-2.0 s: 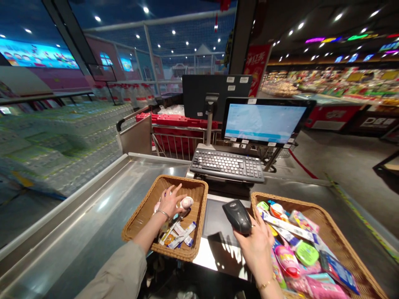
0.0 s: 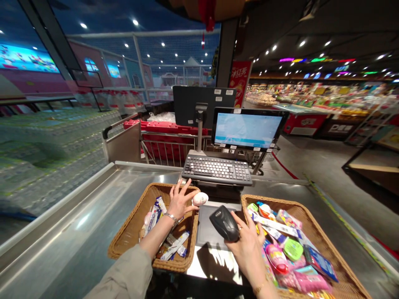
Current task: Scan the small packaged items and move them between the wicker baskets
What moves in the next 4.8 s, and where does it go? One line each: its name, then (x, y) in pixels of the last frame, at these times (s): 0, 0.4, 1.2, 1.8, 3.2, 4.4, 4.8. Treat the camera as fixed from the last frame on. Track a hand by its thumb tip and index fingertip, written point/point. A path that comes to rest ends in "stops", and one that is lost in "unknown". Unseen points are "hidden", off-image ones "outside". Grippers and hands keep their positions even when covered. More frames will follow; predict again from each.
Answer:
black barcode scanner: (224, 223) (223, 224) (224, 225) (223, 227) (277, 245) (347, 271) (345, 272)
egg-shaped candy: hidden (200, 198) (200, 199) (199, 198) (239, 206) (287, 221) (312, 233)
right hand: (232, 238)/(226, 223) (231, 239)/(225, 222) (231, 240)/(225, 224) (229, 242)/(223, 225) (272, 255)/(279, 247) (345, 280)/(347, 276) (342, 281)/(347, 275)

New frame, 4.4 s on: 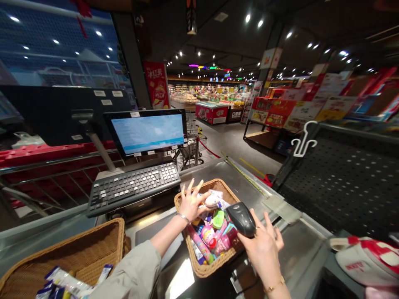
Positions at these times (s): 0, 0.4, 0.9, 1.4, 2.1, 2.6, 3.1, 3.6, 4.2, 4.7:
black barcode scanner: (241, 219) (240, 220) (221, 218) (187, 225) (154, 245) (147, 252) (148, 253) (152, 252) stops
egg-shaped candy: (213, 201) (227, 201) stops
white and blue stick packet: hidden hidden hidden hidden hidden (63, 294) (63, 294) (63, 294) (98, 281) (103, 282)
left hand: (208, 208)/(211, 192) (205, 199)/(206, 186) (187, 205)/(184, 189) (139, 230)/(136, 211) (71, 287)/(69, 264) outside outside/(42, 298) (48, 296)/(58, 285) outside/(75, 292) outside/(88, 283)
right hand: (240, 227)/(242, 222) (240, 229)/(242, 221) (219, 228)/(224, 216) (184, 235)/(192, 216) (152, 257)/(158, 244) (146, 266)/(152, 257) (148, 266)/(152, 253) (152, 264)/(156, 251) (153, 263)/(157, 252) (155, 262)/(158, 250)

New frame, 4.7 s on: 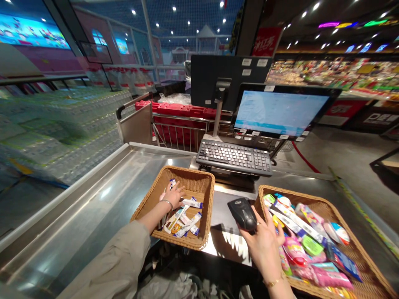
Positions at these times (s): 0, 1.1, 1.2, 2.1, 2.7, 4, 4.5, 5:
black barcode scanner: (243, 214) (251, 218) (250, 217) (243, 214) (242, 214) (241, 215) (242, 218) (243, 218)
white and blue stick packet: (192, 203) (192, 200) (193, 198) (199, 186) (209, 185) (219, 185) stops
left hand: (183, 204)/(186, 197) (188, 203)/(187, 201) (187, 199)/(187, 198) (192, 190)/(191, 189) (203, 189)/(202, 187) (212, 189)/(211, 187) stops
right hand: (245, 224)/(245, 217) (252, 228)/(254, 222) (251, 228)/(252, 221) (246, 226)/(245, 220) (247, 227)/(244, 220) (248, 230)/(242, 220) (248, 233)/(242, 222) (250, 234)/(246, 226)

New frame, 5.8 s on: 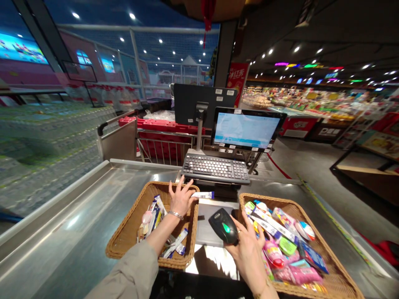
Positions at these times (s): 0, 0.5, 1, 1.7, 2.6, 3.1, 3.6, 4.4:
black barcode scanner: (223, 226) (235, 224) (258, 232) (284, 242) (330, 261) (334, 263) (312, 246) (255, 222)
white and blue stick packet: (203, 195) (210, 195) (229, 200) (251, 207) (277, 218) (285, 228) stops
left hand: (195, 196)/(196, 194) (202, 195)/(202, 193) (219, 198)/(219, 195) (239, 203)/(241, 201) (266, 215)/(267, 212) (275, 214)/(278, 205) (265, 213)/(264, 192) (212, 211)/(207, 189)
right hand: (230, 240)/(225, 229) (241, 238)/(238, 229) (261, 245)/(262, 241) (284, 253)/(288, 250) (332, 271)/(331, 269) (338, 272)/(339, 269) (314, 255)/(315, 253) (257, 231)/(260, 221)

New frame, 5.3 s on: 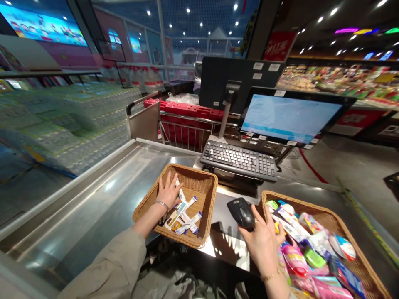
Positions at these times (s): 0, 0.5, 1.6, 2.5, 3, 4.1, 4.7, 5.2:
black barcode scanner: (241, 213) (235, 213) (237, 215) (242, 219) (246, 220) (244, 218) (241, 215) (242, 215)
small pink and cream candy pack: hidden hidden hidden (184, 199) (189, 204) (194, 194) (208, 188) (217, 187)
left hand: (180, 200)/(183, 184) (166, 200)/(171, 187) (170, 189)/(174, 189) (186, 194)/(182, 194) (186, 206)/(191, 194) (191, 195)/(192, 189) (202, 192)/(202, 184) (212, 193)/(212, 182)
right hand: (243, 223)/(244, 220) (237, 222)/(238, 220) (239, 224)/(243, 228) (244, 228)/(246, 229) (249, 231)/(250, 229) (246, 229)/(247, 229) (245, 227)/(245, 225) (248, 229)/(245, 222)

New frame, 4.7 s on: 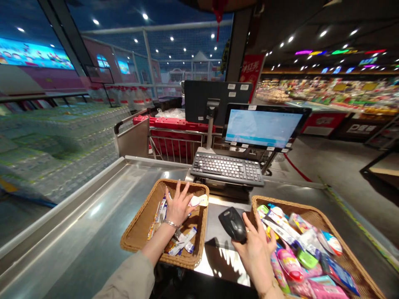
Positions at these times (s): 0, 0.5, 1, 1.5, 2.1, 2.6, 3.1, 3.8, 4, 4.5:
black barcode scanner: (233, 224) (234, 224) (236, 225) (237, 224) (237, 224) (239, 227) (245, 230) (264, 237) (273, 241) (301, 253)
small pink and cream candy pack: (199, 200) (209, 198) (213, 199) (215, 199) (215, 199) (215, 200) (221, 200) (237, 201) (245, 203) (266, 212)
left hand: (194, 206)/(193, 197) (204, 205)/(203, 194) (209, 202)/(208, 194) (210, 202)/(209, 193) (210, 202)/(209, 193) (210, 202)/(210, 194) (214, 201)/(215, 194) (230, 203)/(231, 194) (237, 205)/(239, 195) (258, 212)/(262, 203)
right hand: (238, 237)/(237, 234) (241, 238)/(237, 232) (244, 241)/(239, 233) (244, 241)/(238, 230) (247, 242)/(239, 231) (248, 244)/(241, 234) (253, 247)/(248, 237) (268, 251)/(268, 239) (278, 255)/(278, 243) (302, 266)/(307, 258)

